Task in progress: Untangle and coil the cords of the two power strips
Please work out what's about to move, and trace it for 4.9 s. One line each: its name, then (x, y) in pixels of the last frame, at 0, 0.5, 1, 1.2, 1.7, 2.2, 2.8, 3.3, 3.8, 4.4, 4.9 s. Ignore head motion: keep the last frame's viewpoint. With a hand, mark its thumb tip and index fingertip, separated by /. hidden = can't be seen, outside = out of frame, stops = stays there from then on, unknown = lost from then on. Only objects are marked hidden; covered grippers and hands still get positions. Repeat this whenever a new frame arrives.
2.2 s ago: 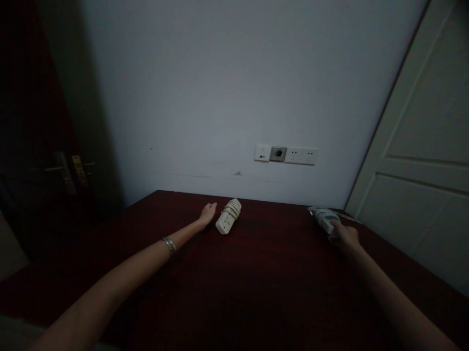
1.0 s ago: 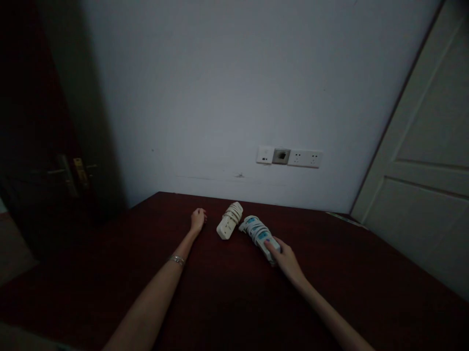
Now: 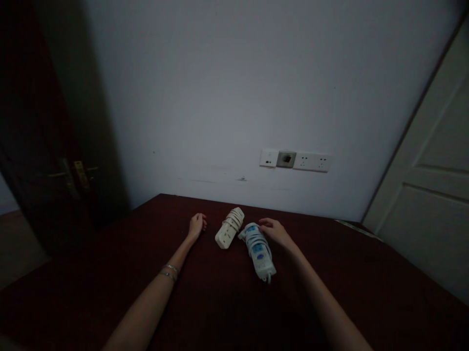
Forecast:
white power strip with blue sockets and cord: (259, 252) (259, 251) (257, 232) (251, 227) (248, 223) (250, 226) (246, 218) (239, 211) (238, 215) (224, 215) (217, 227)
left hand: (202, 215)/(205, 218) (203, 215)/(206, 219) (214, 201)/(216, 205) (235, 203)/(236, 203) (246, 216)/(255, 220) (251, 222)/(254, 221) (251, 226)/(246, 210) (242, 222)/(239, 198) (235, 219)/(244, 213) (221, 212)/(233, 215) (211, 224)/(222, 226)
right hand: (261, 227)/(259, 223) (255, 227)/(253, 223) (260, 211)/(260, 203) (259, 205)/(260, 198) (257, 201)/(258, 197) (260, 202)/(259, 200) (261, 213)/(257, 203) (261, 213)/(262, 203) (282, 193)/(279, 195) (349, 193)/(347, 192) (438, 224)/(428, 214)

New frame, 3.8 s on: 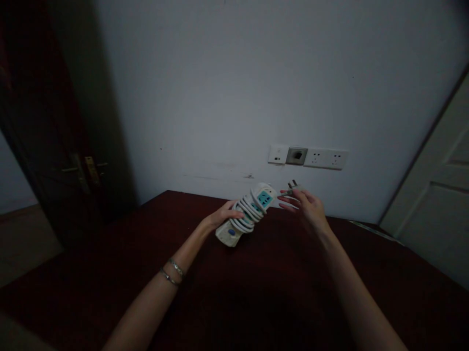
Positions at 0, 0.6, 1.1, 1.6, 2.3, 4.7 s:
white power strip with blue sockets and cord: (247, 213) (232, 212) (224, 224) (212, 213) (223, 199) (230, 225)
left hand: (244, 216)/(252, 211) (228, 209)/(241, 212) (218, 221)/(229, 223) (204, 208)/(222, 211) (210, 194)/(237, 198) (226, 220)/(236, 224)
right hand: (294, 190)/(290, 192) (370, 192)/(368, 190) outside/(468, 216) unknown

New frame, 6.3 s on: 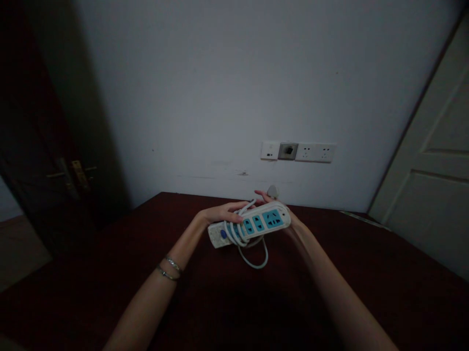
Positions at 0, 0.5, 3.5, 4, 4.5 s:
white power strip with blue sockets and cord: (249, 225) (244, 225) (213, 215) (203, 183) (238, 202)
left hand: (242, 222)/(256, 210) (239, 220)/(249, 217) (213, 218)/(220, 218) (198, 175)/(207, 176) (239, 195)/(242, 201)
right hand: (259, 195)/(253, 197) (274, 186)/(278, 200) unknown

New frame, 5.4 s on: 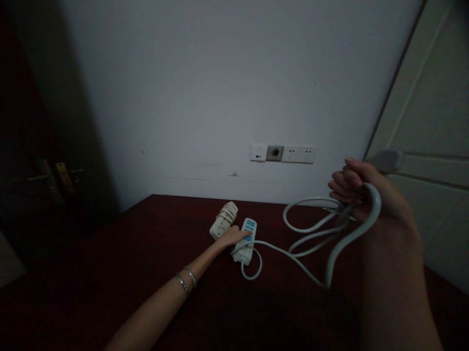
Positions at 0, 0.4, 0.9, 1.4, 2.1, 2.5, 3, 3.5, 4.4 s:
white power strip with blue sockets and cord: (245, 240) (245, 241) (242, 247) (242, 257) (241, 252) (242, 246) (242, 242) stops
left hand: (251, 232)/(243, 239) (250, 235)/(240, 237) (261, 207)/(260, 204) (257, 230)/(268, 217) (183, 227)/(168, 233) (160, 219)/(141, 225) (162, 215)/(144, 221) (158, 217)/(140, 223) (170, 231)/(172, 230)
right hand: (339, 160)/(358, 187) (311, 167)/(326, 187) (276, 174)/(281, 194) (263, 184)/(263, 201) (345, 186)/(352, 204) (383, 231)/(387, 235) (405, 257)/(391, 252) (430, 278)/(415, 267) (375, 263)/(358, 246)

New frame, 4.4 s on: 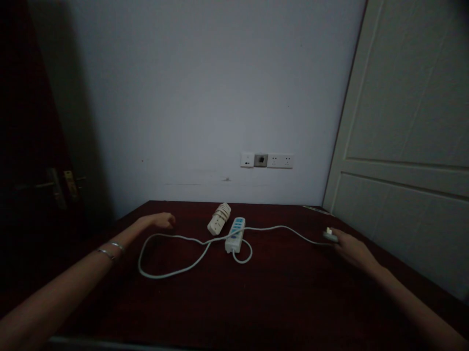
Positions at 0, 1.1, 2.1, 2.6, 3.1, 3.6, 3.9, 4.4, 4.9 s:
left hand: (173, 229)/(174, 228) (221, 248)/(225, 244) (226, 273)/(226, 271) (235, 242)/(230, 249) (248, 235)/(245, 245) (240, 230)/(234, 235) (245, 227)/(233, 239) (223, 211)/(221, 217) (221, 245)/(215, 252)
right hand: (337, 242)/(326, 231) (235, 252)/(231, 240) (242, 254)/(240, 247) (269, 229)/(263, 220) (264, 233)/(262, 235) (264, 230)/(267, 237) (273, 218)/(272, 228) (278, 216)/(277, 223) (269, 228)/(268, 229)

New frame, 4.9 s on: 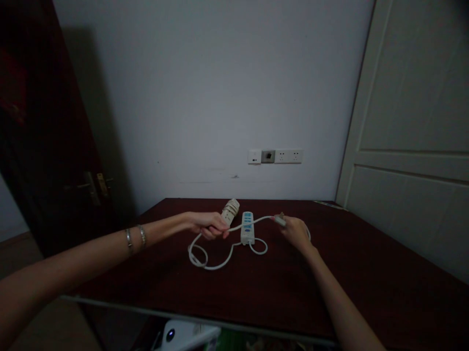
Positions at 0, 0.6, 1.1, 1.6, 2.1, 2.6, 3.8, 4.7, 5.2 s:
white power strip with blue sockets and cord: (248, 227) (247, 227) (246, 227) (246, 228) (246, 228) (247, 220) (256, 196) (251, 214) (251, 214)
left hand: (229, 232)/(224, 239) (238, 233)/(232, 240) (229, 228)/(221, 238) (245, 270)/(231, 276) (251, 216)/(241, 230) (255, 218)/(250, 223) (262, 202)/(255, 206) (257, 220)/(248, 221) (261, 218)/(253, 222)
right hand: (276, 220)/(275, 222) (290, 216)/(289, 213) (296, 215)/(296, 213) (297, 217)/(295, 216) (299, 211)/(298, 213) (304, 206)/(299, 217) (258, 229)/(260, 235) (264, 239)/(260, 243) (280, 200)/(275, 210)

